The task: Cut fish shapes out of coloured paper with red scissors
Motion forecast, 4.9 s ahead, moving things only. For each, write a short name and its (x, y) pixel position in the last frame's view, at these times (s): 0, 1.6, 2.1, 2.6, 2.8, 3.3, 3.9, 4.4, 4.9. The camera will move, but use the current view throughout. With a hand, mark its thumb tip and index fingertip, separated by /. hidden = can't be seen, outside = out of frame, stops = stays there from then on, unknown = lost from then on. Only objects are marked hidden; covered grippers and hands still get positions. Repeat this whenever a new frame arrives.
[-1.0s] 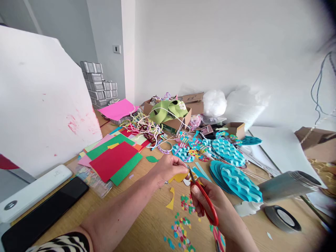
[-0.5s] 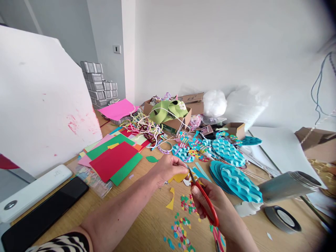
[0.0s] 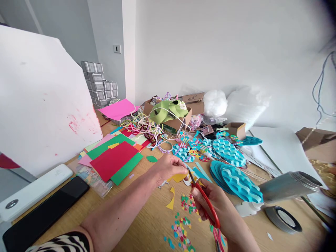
red scissors: (203, 196) hidden hidden outside stops
left hand: (191, 172)/(187, 173) (190, 182)/(187, 179) (166, 179)/(170, 180) (161, 170)/(165, 172) (161, 169)/(165, 171) (159, 165)/(162, 167) (157, 163)/(159, 166) (154, 161)/(157, 162) (148, 154)/(152, 155)

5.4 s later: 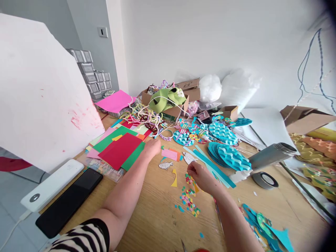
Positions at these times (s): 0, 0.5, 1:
curved yellow paper scrap: (175, 181) (181, 179) (199, 186)
right hand: (189, 171)/(188, 173) (181, 173)/(182, 178) (200, 185)/(199, 182)

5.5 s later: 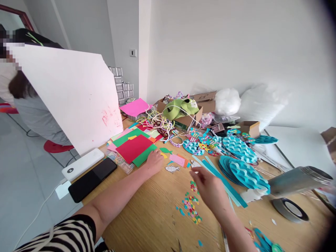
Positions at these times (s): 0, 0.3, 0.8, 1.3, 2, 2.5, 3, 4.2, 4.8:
white paper fish template: (172, 169) (172, 169) (172, 170) (174, 172) (198, 166) (194, 163) hidden hidden (197, 168)
small pink paper piece: (177, 160) (177, 160) (177, 160) (177, 160) (177, 160) (177, 160) (175, 158) (178, 157) (169, 177)
left hand: (161, 162)/(162, 162) (161, 161)/(162, 158) (161, 161)/(161, 161) (160, 160)/(160, 158) (163, 159)/(166, 155) (161, 158)/(165, 155) (161, 158)/(165, 155) (174, 162)/(174, 164) (173, 176)/(173, 175)
right hand: (189, 175)/(187, 173) (176, 171)/(174, 167) (174, 173)/(176, 169) (180, 174)/(178, 172) (200, 167)/(202, 165) (191, 163)/(193, 161) (181, 160)/(183, 157) (179, 160)/(183, 162) (185, 219)/(188, 215)

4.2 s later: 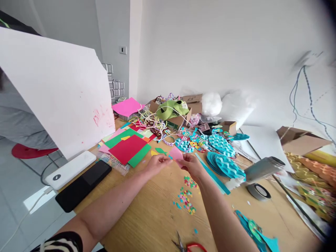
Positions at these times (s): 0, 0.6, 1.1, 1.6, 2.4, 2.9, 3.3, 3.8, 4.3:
red scissors: (188, 247) (188, 247) outside (201, 226) (229, 170) (223, 168) (204, 175) (201, 178) (202, 177)
small pink paper piece: (176, 155) (170, 175) (166, 174) (181, 170) (209, 147) (205, 147) (197, 140) (197, 143) (197, 144)
left hand: (170, 160)/(169, 161) (170, 173)/(170, 172) (166, 171)/(166, 170) (180, 168)/(179, 166) (206, 154)/(204, 154) (204, 156)/(201, 157) (197, 147)/(194, 148) (197, 152)/(195, 153) (198, 153)/(196, 154)
right hand: (175, 157)/(177, 160) (184, 211)/(186, 207) outside unknown

